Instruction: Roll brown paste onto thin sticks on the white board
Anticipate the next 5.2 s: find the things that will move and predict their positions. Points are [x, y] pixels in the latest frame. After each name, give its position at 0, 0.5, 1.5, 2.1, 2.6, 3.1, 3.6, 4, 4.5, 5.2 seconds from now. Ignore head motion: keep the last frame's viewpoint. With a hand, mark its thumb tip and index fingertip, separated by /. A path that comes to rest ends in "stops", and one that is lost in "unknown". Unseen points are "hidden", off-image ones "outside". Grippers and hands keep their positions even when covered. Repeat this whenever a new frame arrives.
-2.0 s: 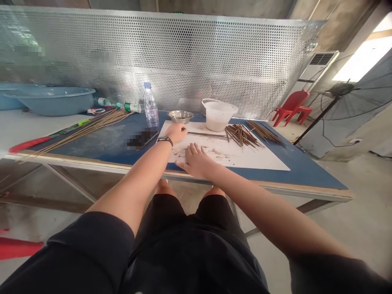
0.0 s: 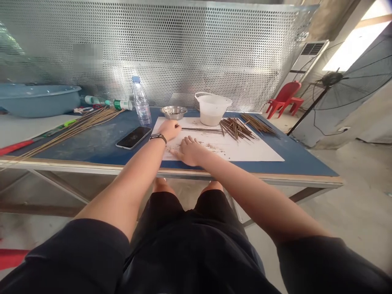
thin stick coated with brown paste: hidden hidden [190, 146] [187, 140] [185, 134] [187, 134] [192, 140] [191, 142] stops
left hand: [178, 127]/[176, 131] [179, 129]/[177, 132] [179, 129]/[175, 131] [184, 137]/[180, 139] [188, 134]/[180, 138] [185, 136]/[178, 137] [181, 137]/[176, 137] stops
right hand: [166, 148]/[183, 140] [171, 157]/[182, 147] [180, 147]/[182, 142] [186, 141]/[186, 142] [187, 133]/[186, 134] [188, 134]/[188, 136] [185, 142]/[189, 137] [179, 160]/[189, 146] [180, 148]/[189, 139] [184, 146]/[191, 139]

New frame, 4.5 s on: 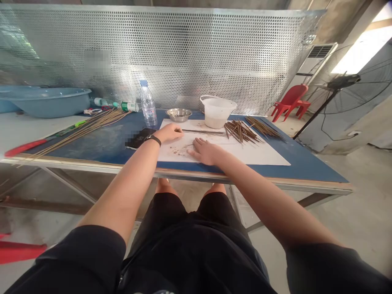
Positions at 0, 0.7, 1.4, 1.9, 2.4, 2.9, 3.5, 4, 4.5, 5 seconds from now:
thin stick coated with brown paste: [196, 146] [198, 145] [198, 150] hidden hidden hidden hidden [202, 144] [203, 146] [210, 149]
right hand: [186, 150]/[194, 141] [190, 148]/[196, 141] [187, 148]/[192, 142] [190, 152]/[197, 144] [193, 158]/[198, 149] [192, 158]/[199, 147] [191, 155]/[200, 144] [192, 145]/[201, 139] [194, 147]/[201, 141] [199, 160]/[204, 148]

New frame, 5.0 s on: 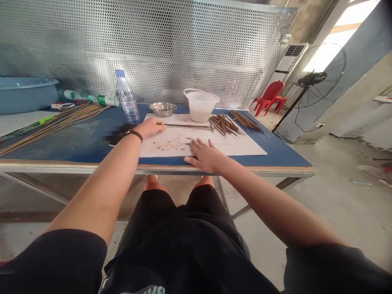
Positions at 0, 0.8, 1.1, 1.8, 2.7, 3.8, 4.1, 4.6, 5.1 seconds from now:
thin stick coated with brown paste: [195, 144] [196, 145] [197, 145] hidden hidden [177, 143] [178, 143] [179, 143] [184, 144]
right hand: [183, 155]/[190, 143] [198, 151]/[199, 140] [218, 143]/[214, 146] [156, 150]/[168, 135] [163, 155]/[176, 140] [164, 141]/[178, 133] [167, 150]/[183, 138] [167, 139]/[183, 131] [166, 154]/[178, 141]

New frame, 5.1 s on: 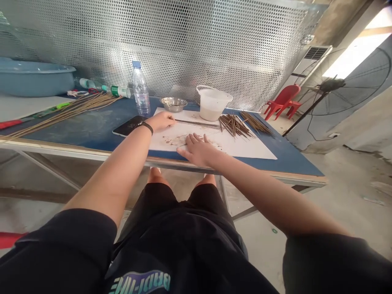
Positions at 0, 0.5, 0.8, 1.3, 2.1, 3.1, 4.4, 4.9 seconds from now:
thin stick coated with brown paste: [192, 140] [196, 141] [199, 142] [193, 141] hidden [189, 141] hidden [192, 140]
right hand: [175, 148]/[186, 137] [180, 146]/[191, 135] [199, 141]/[201, 131] [209, 139]/[204, 143] [171, 154]/[183, 139] [176, 142]/[190, 133] [177, 154]/[193, 140] [180, 140]/[193, 131]

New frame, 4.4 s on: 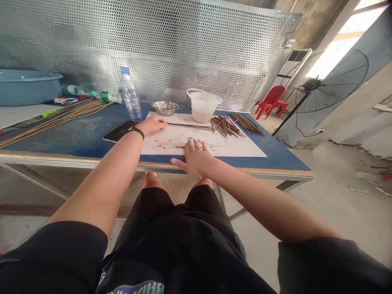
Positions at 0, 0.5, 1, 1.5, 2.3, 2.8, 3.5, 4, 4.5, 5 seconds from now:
thin stick coated with brown paste: hidden [185, 143] [190, 146] [190, 146] [173, 146] [177, 145] [180, 142] stops
right hand: [170, 158]/[186, 143] [173, 143]/[186, 134] [215, 148]/[211, 147] [197, 138]/[196, 141] [156, 154]/[172, 141] [162, 152]/[175, 140] [169, 147]/[178, 135] [161, 149]/[173, 138] [165, 157]/[176, 143] [168, 140]/[177, 132]

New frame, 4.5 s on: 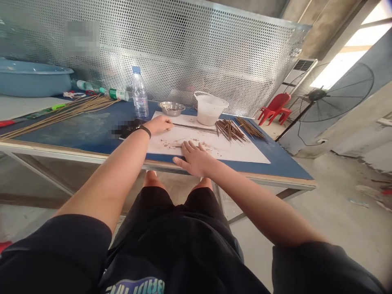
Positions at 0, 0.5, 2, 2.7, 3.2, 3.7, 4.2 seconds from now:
thin stick coated with brown paste: [185, 141] [185, 140] [193, 143] [183, 140] [182, 143] [180, 144] [181, 140]
left hand: [174, 128]/[170, 129] [174, 128]/[170, 129] [192, 149]/[186, 138] [192, 146]/[183, 131] [193, 150]/[181, 134] [194, 155]/[183, 136] [197, 146]/[185, 131]
right hand: [171, 156]/[181, 144] [173, 140]/[182, 133] [199, 144]/[198, 145] [216, 141]/[210, 142] [217, 138]/[214, 138] [216, 139]/[212, 139] [214, 140]/[210, 140]

